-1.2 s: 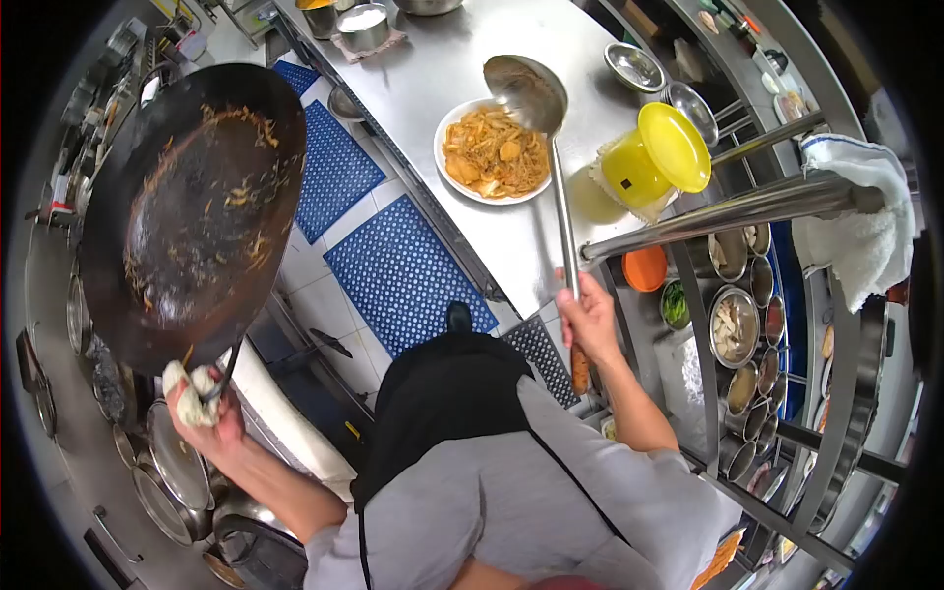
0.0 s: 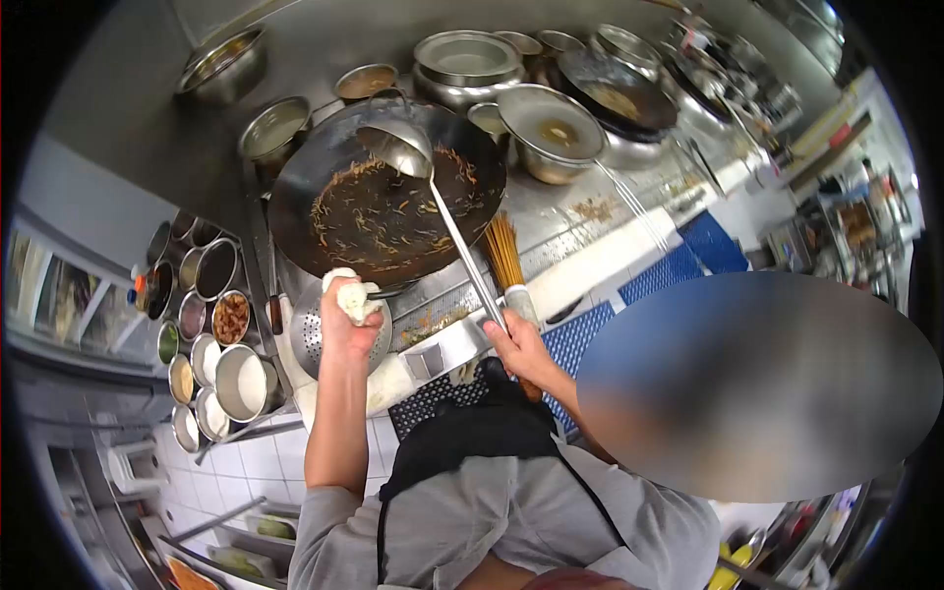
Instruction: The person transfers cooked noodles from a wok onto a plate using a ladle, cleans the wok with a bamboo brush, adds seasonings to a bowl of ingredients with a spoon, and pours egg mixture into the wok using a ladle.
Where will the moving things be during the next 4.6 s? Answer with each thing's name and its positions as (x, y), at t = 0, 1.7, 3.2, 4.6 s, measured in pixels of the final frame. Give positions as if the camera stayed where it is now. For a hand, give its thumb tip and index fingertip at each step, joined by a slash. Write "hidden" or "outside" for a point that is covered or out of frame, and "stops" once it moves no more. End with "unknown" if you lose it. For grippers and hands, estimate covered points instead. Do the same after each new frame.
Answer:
large black wok: (386, 195) (381, 174) stops
steel ladle with wooden handle: (450, 229) (388, 82) (488, 196) (467, 121)
folded white cloth: (351, 295) (438, 502) (511, 373) (404, 435)
left hand: (349, 277)/(351, 279) (446, 498)/(435, 496) (515, 389)/(509, 371) (417, 444)/(400, 440)
right hand: (489, 327)/(494, 331) (388, 91)/(392, 91) (491, 244)/(490, 249) (487, 175)/(490, 153)

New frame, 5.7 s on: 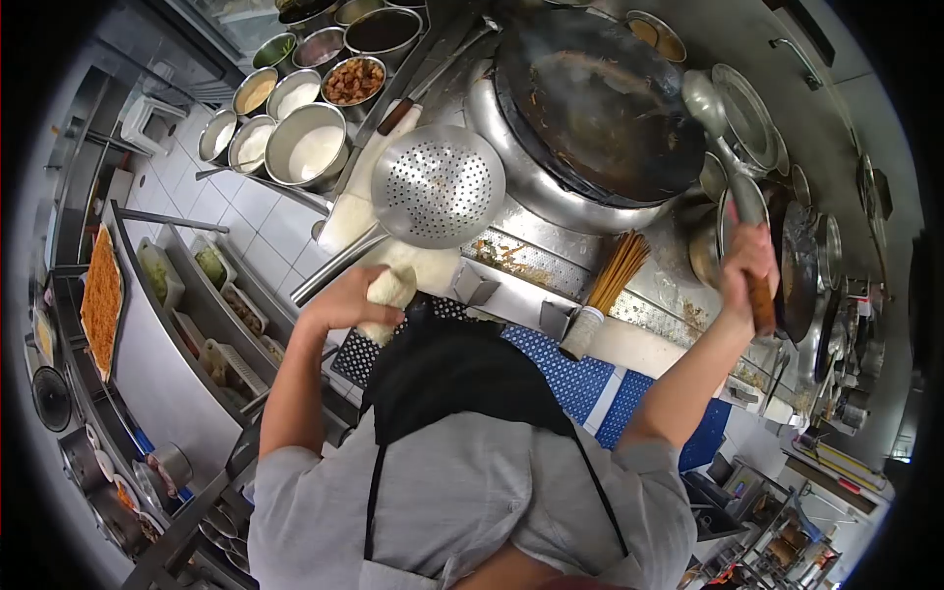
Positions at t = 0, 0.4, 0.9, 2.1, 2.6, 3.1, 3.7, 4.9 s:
steel ladle with wooden handle: (735, 174) (701, 185) (762, 150) (643, 171) (744, 154) (762, 146) (717, 186) (574, 140)
folded white cloth: (388, 299) (343, 288) (371, 361) (528, 143) (355, 237) (322, 308) (590, 170) (519, 137)
bamboo wok brush: (608, 291) (608, 291) (608, 291) (608, 291) (608, 291) (608, 291) (608, 291) (631, 121)
perforated steel skimmer: (437, 187) (436, 186) (427, 186) (587, 50) (463, 63) (426, 187) (458, 191) (458, 191)
left hand: (398, 320)/(396, 295) (353, 297)/(346, 265) (374, 371)/(376, 336) (545, 164)/(535, 150) (347, 246)/(348, 202) (322, 311)/(335, 289) (586, 131)/(623, 179) (506, 102)/(551, 142)
right hand: (762, 228)/(758, 226) (693, 253)/(707, 227) (759, 153)/(755, 157) (614, 263)/(639, 231) (723, 202)/(735, 188) (759, 147)/(760, 154) (726, 200)/(725, 205) (659, 164)/(655, 151)

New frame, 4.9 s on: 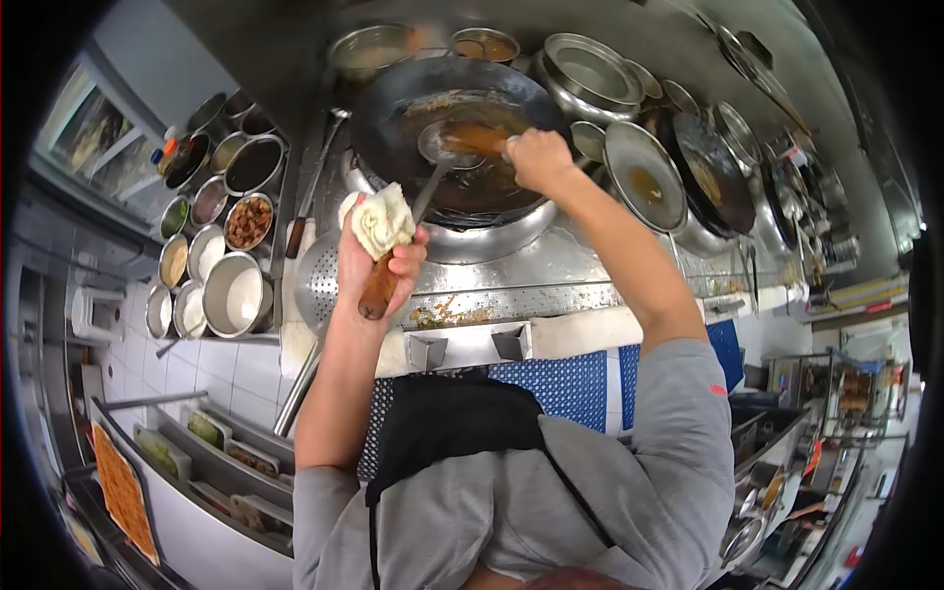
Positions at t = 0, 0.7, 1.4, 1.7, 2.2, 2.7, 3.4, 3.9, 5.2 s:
steel ladle with wooden handle: (425, 196) (423, 190) (362, 183) (347, 181) (406, 176) (382, 172) (595, 311) (600, 293) (557, 233)
folded white cloth: (381, 220) (381, 199) (313, 262) (316, 279) (340, 308) (340, 276) (533, 364) (596, 352) (332, 344)
bamboo wok brush: (484, 142) (484, 151) (557, 108) (536, 155) (588, 116) (526, 139) (592, 338) (656, 383) (398, 139)
left hand: (357, 196)/(407, 209) (366, 177)/(405, 187) (312, 279)/(301, 252) (322, 295)/(303, 272) (354, 330)/(354, 292) (346, 295)/(327, 275) (543, 389)/(534, 355) (610, 359)/(596, 344) (332, 349)/(347, 331)
right hand: (523, 166)/(515, 155) (531, 182)/(518, 162) (570, 147)/(571, 122) (557, 190)/(563, 159) (622, 149)/(604, 133) (575, 227)/(582, 177) (610, 385)/(591, 369) (654, 434)/(645, 412) (416, 163)/(425, 144)

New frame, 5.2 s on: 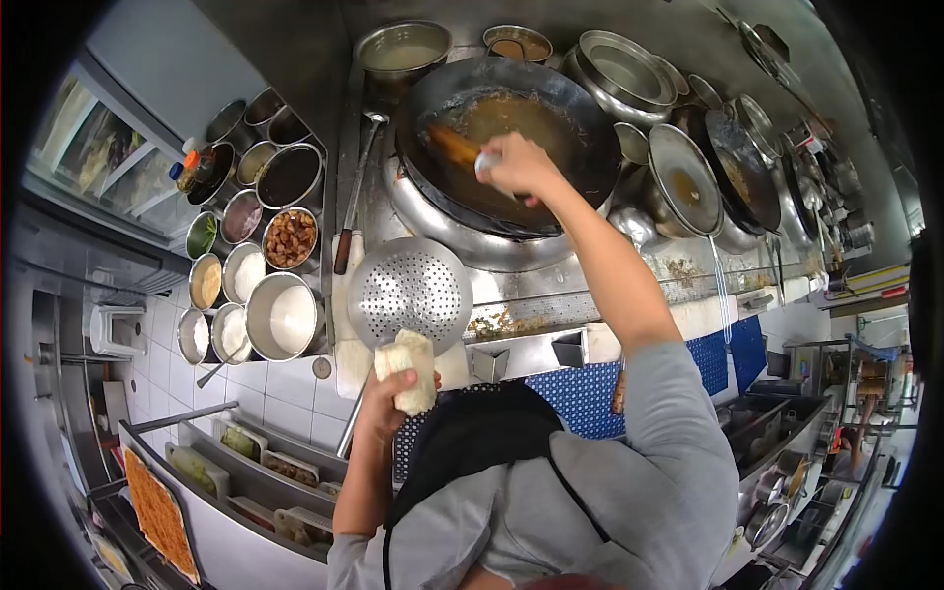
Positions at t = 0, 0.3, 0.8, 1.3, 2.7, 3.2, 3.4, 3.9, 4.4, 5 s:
folded white cloth: (407, 369) (394, 373) (388, 385) (394, 373) (571, 247) (570, 252) (552, 275) (400, 391) (380, 407) (461, 334)
bamboo wok brush: (465, 152) (462, 109) (469, 110) (485, 154) (548, 107) (513, 100) (486, 127) (457, 147) (474, 149) (517, 163)
left hand: (411, 375)/(418, 353) (403, 382)/(407, 352) (404, 391)/(396, 365) (407, 383)/(396, 354) (558, 257)/(557, 235) (561, 261)/(556, 238) (558, 282)/(549, 251) (423, 402)/(400, 378) (404, 418)/(386, 400) (487, 347)/(467, 310)
right hand: (484, 177)/(488, 155) (471, 133)/(476, 122) (477, 131)/(478, 124) (508, 180)/(501, 154) (580, 130)/(570, 115) (535, 119)/(538, 111) (506, 145)/(508, 130) (479, 157)/(482, 140) (484, 153)/(487, 133) (536, 186)/(540, 173)

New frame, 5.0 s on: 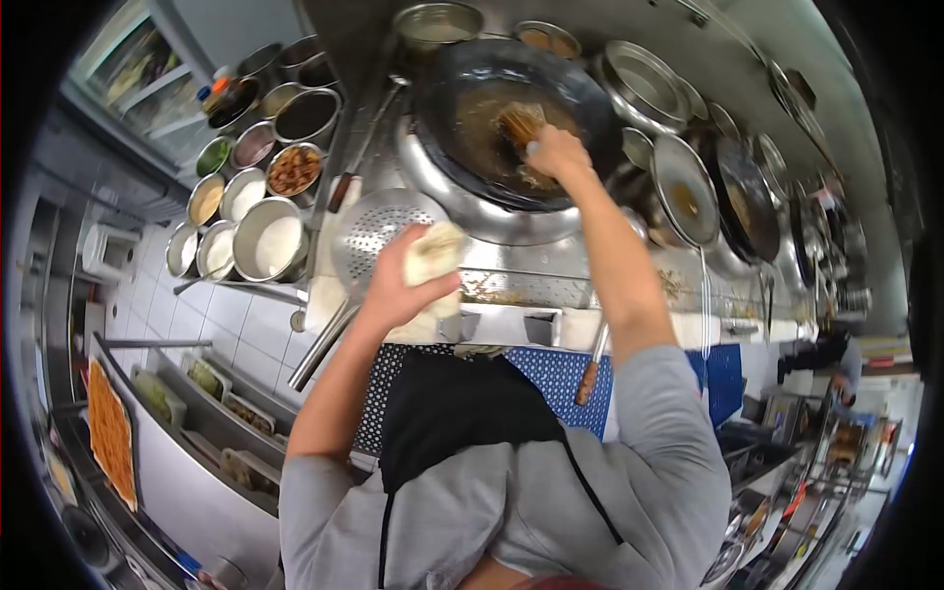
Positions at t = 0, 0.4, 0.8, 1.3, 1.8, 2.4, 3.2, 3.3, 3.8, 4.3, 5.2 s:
folded white cloth: (434, 263) (560, 229) (557, 227) (555, 226) (438, 290) (404, 293) (381, 310) (381, 302) (356, 320) (384, 306) (370, 324)
bamboo wok brush: (522, 133) (576, 171) (539, 94) (512, 85) (506, 104) (527, 164) (576, 122) (552, 90) (565, 108) (531, 136) (482, 88)
left hand: (457, 279)/(445, 242) (555, 240)/(551, 212) (553, 245)/(551, 219) (552, 243)/(550, 216) (457, 302)/(446, 275) (419, 305)/(415, 275) (392, 318)/(384, 286) (396, 308)/(387, 275) (367, 325)/(362, 299) (400, 316)/(399, 289) (385, 326)/(381, 294)
right hand: (537, 156)/(543, 147) (618, 198)/(610, 183) (566, 124)/(560, 109) (527, 116)/(525, 101) (526, 140)/(525, 127) (564, 200)/(555, 175) (598, 141)/(592, 127) (572, 110)/(568, 105) (587, 118)/(589, 107) (560, 162)/(555, 146) (494, 115)/(498, 105)

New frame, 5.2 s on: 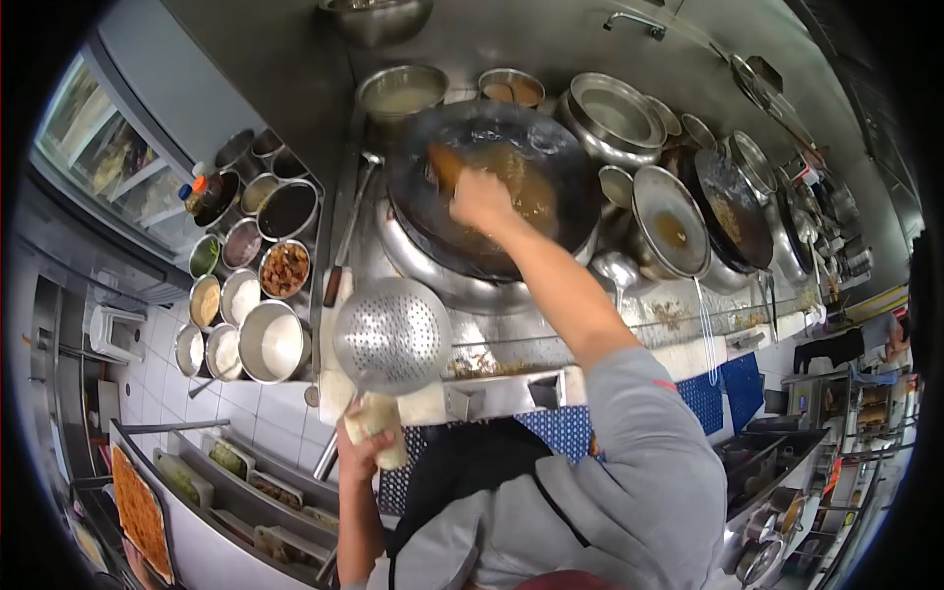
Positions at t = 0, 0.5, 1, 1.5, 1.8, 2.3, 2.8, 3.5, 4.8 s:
large black wok: (493, 189) (493, 189) (495, 190) (496, 191) (497, 191) (493, 191) (501, 203) (518, 187) (482, 188)
folded white cloth: (378, 428) (407, 392) (495, 276) (504, 272) (506, 274) (492, 269) (446, 284) (478, 263) (439, 328)
bamboo wok brush: (448, 168) (528, 243) (506, 172) (559, 235) (571, 245) (593, 272) (589, 300) (550, 275) (543, 324)
left hand: (391, 430)/(383, 397) (415, 392)/(415, 370) (496, 252)/(505, 262) (496, 251)/(512, 254) (504, 256)/(515, 263) (490, 251)/(493, 252) (451, 263)/(457, 269) (496, 253)/(488, 253) (448, 321)/(436, 307)
right hand: (464, 195)/(467, 183) (568, 267)/(559, 250) (530, 196)/(527, 178) (578, 287)/(581, 255) (590, 293)/(594, 259) (607, 329)/(621, 297) (598, 360)/(609, 321) (552, 326)/(560, 288) (556, 398)/(573, 346)

